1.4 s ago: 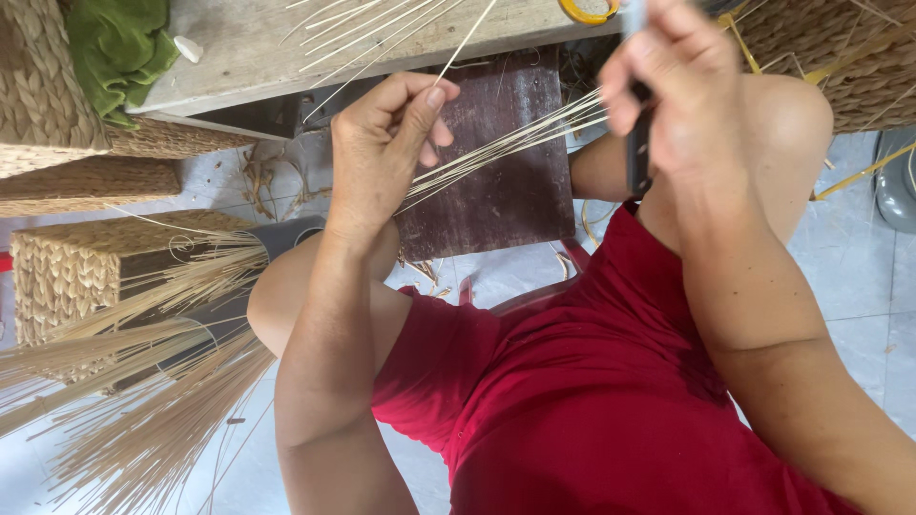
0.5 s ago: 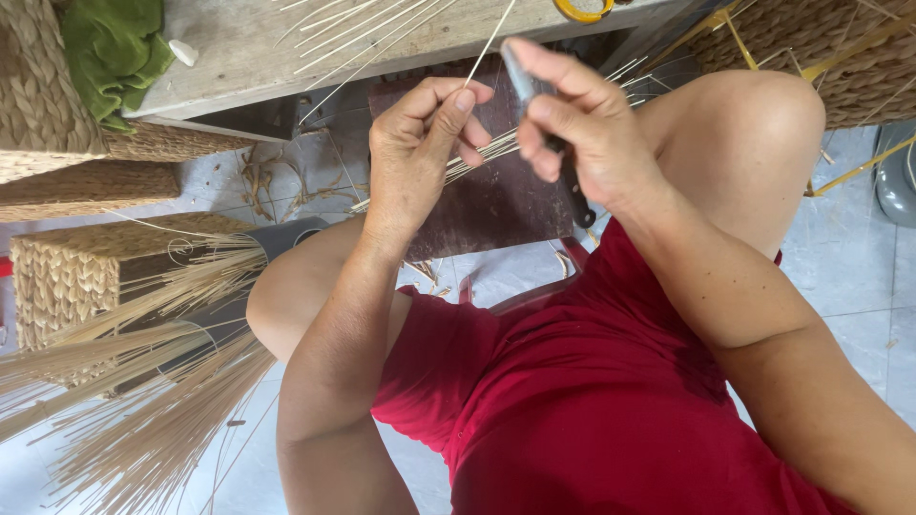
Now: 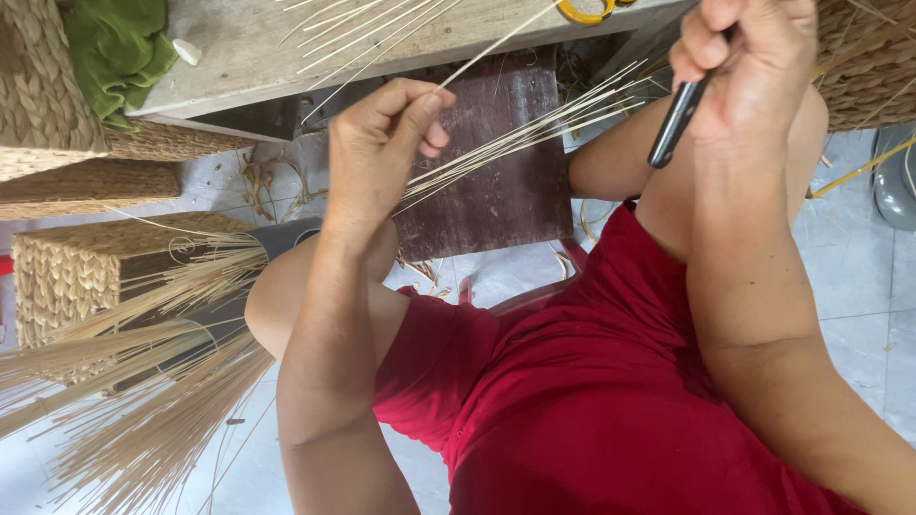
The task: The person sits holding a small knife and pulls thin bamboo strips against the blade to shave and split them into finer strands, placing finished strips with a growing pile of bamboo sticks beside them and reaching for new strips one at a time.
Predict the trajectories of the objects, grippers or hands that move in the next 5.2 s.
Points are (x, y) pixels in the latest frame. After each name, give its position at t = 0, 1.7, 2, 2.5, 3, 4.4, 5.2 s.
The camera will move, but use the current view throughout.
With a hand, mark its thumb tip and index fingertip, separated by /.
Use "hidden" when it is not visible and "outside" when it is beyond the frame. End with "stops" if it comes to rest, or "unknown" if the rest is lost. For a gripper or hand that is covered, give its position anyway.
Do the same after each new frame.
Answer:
small black-handled knife: (696, 79) (877, 66) (726, 81) (629, 133) (606, 134) (639, 106) (634, 108)
thin bamboo strip: (497, 44) (258, 95) (345, 45) hidden hidden hidden hidden
long flat bamboo strip: hidden hidden hidden hidden hidden (490, 143) (465, 129)
left hand: (431, 93)/(446, 94) (190, 99)/(202, 89) (292, 41)/(303, 41) (435, 33)/outside (472, 69)/(480, 77) (456, 142)/(450, 142) (421, 142)/(431, 133)
right hand: outside/(741, 24) outside (732, 32)/(723, 27) (611, 104)/(588, 61) (582, 106)/(562, 51) (636, 52)/(623, 75) (632, 50)/(616, 66)

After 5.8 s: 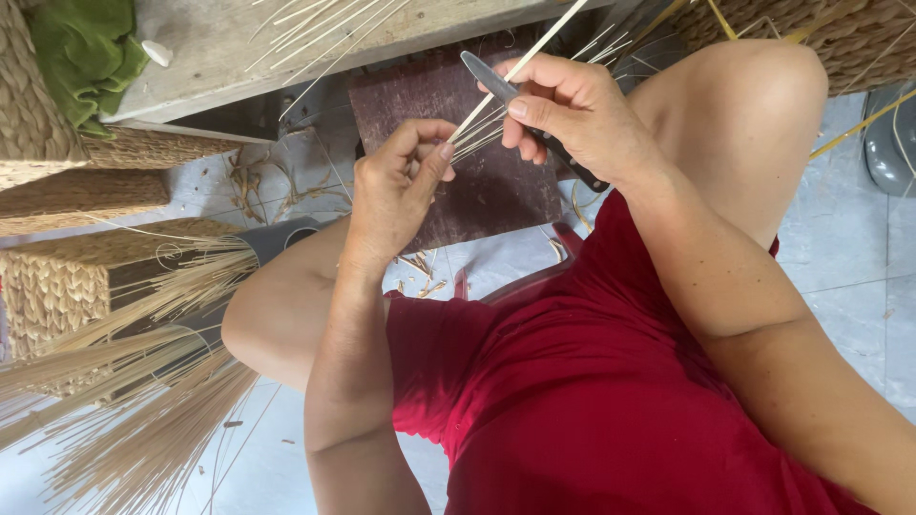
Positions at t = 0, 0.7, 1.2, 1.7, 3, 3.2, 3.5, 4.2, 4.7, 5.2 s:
small black-handled knife: (532, 120) (706, 38) (584, 80) (606, 66) (564, 91) (533, 136) (542, 117) (683, 66) (538, 119) (709, 49)
long flat bamboo strip: (508, 77) (450, 59) (479, 82) (482, 61) (486, 79) (494, 84) (499, 79) (436, 67) (504, 74) (440, 69)
left hand: (449, 150)/(450, 136) (389, 137)/(398, 135) (391, 169)/(392, 157) (370, 113)/(353, 74) (454, 125)/(450, 88) (461, 138)/(473, 123) (453, 151)/(474, 152) (391, 159)/(417, 158) (441, 150)/(459, 148) (378, 158)/(397, 163)
right hand: (514, 103)/(489, 82) outside (574, 46)/(551, 19) (595, 25)/(584, 1) (550, 59)/(529, 21) (515, 118)/(486, 81) (527, 94)/(503, 67) outside/(689, 10) (519, 101)/(491, 77) outside

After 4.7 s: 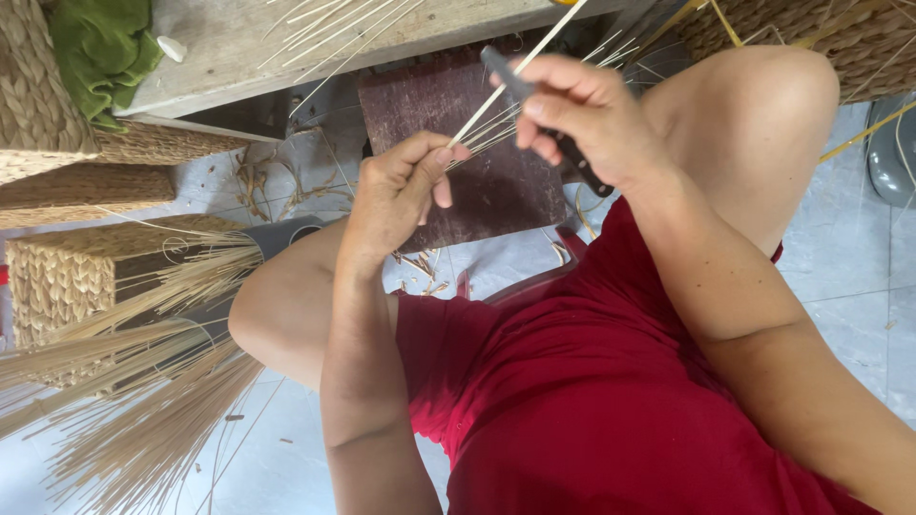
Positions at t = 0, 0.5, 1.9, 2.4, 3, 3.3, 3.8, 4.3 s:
small black-handled knife: (545, 120) (715, 55) (586, 99) (557, 115) (629, 79) (674, 71) (556, 135) (546, 145)
long flat bamboo strip: (512, 76) (450, 69) (365, 80) (293, 131) (334, 91) (372, 126) (465, 189) (455, 131)
left hand: (449, 149)/(466, 148) (386, 156)/(405, 161) (380, 108)/(383, 94) (400, 113)/(397, 107) (175, 145)/(179, 136) (211, 142)/(184, 130) (394, 119)/(359, 78) (334, 145)/(310, 120)
right hand: (527, 102)/(500, 79) outside/(728, 0) (573, 69)/(552, 56) (529, 99)/(518, 109) (598, 30)/(589, 46) outside (524, 109)/(501, 95) (493, 133)/(501, 138)

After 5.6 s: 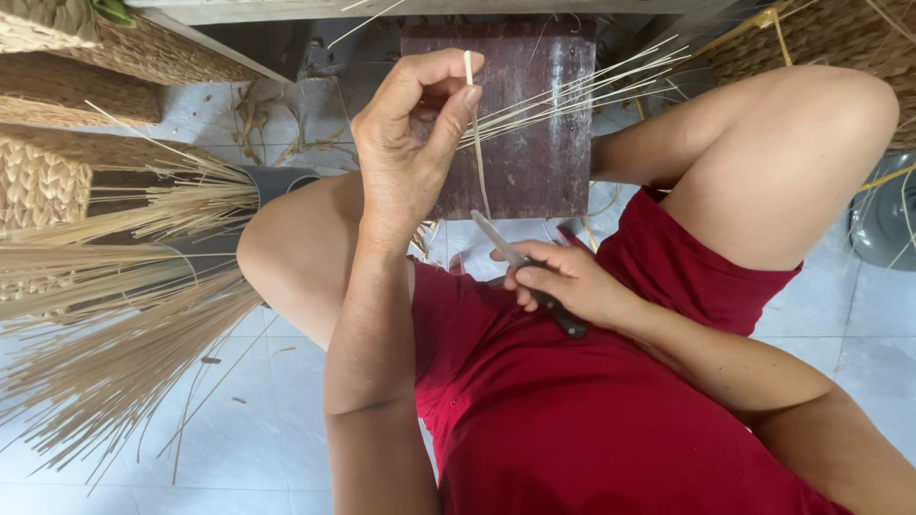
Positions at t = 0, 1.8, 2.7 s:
small black-handled knife: (527, 273) (783, 77) (623, 94)
long flat bamboo strip: (482, 186) (592, 57) (563, 41)
left hand: (476, 92)/(470, 61) (480, 154)/(487, 151) (512, 139)/(526, 130)
right hand: (520, 272)/(498, 259) outside (586, 68)/(571, 97)

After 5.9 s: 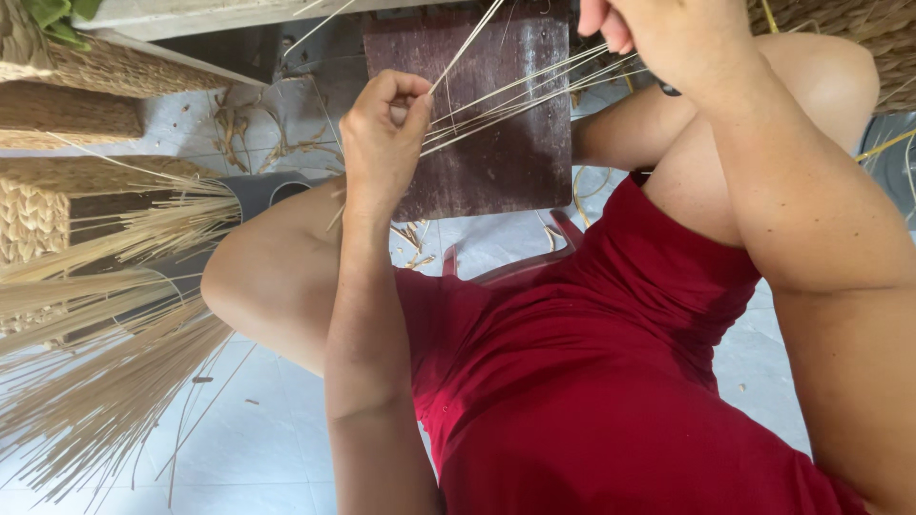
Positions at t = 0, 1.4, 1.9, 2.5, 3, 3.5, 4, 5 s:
small black-handled knife: (663, 72) (657, 19) (596, 65) (633, 33) (634, 41) (603, 42) outside outside
long flat bamboo strip: (465, 46) (482, 14) (462, 13) (490, 17) outside (521, 12) outside (468, 2)
left hand: (426, 96)/(424, 90) (395, 111)/(395, 100) (412, 94)/(414, 90) (421, 98)/(419, 94) (428, 88)/(436, 82) (446, 99)/(451, 97) (425, 76)/(429, 77) (419, 78)/(423, 78)
right hand: outside/(594, 31) outside (591, 24)/(564, 1) outside outside outside outside outside

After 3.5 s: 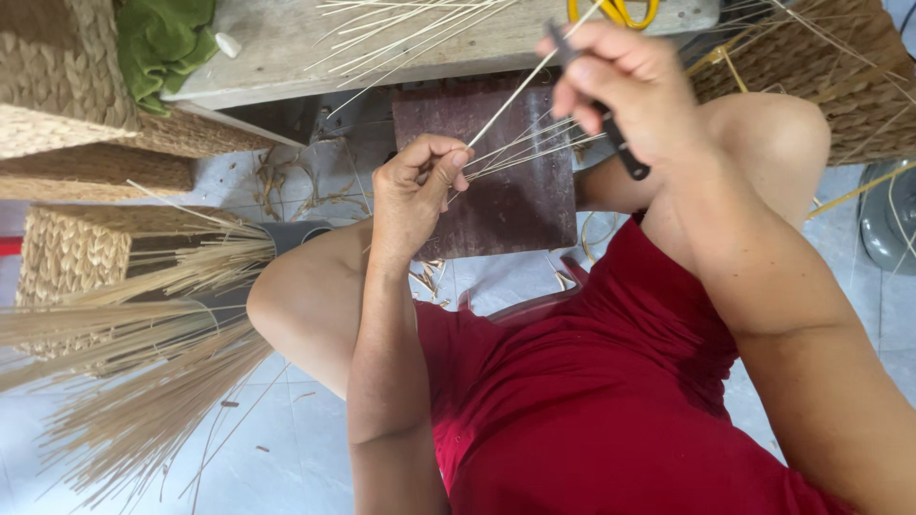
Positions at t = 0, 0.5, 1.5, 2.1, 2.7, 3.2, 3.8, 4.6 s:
small black-handled knife: (597, 103) (730, 53) (756, 44) (588, 117) (687, 77) (577, 177) (582, 141) (756, 61)
long flat bamboo strip: (527, 82) (487, 72) (482, 74) (522, 99) (491, 129) (537, 190) (540, 101) (464, 126)
left hand: (463, 151)/(468, 150) (446, 133)/(449, 134) (441, 134)/(444, 135) (479, 143)/(482, 140) (445, 137)/(447, 124) (522, 171)/(536, 170) (517, 156)/(528, 147) (434, 151)/(442, 152)
right hand: (575, 63)/(551, 47) outside outside (567, 81)/(543, 66) (686, 14)/(671, 8) (548, 150)/(516, 149) (554, 113)/(527, 92) outside

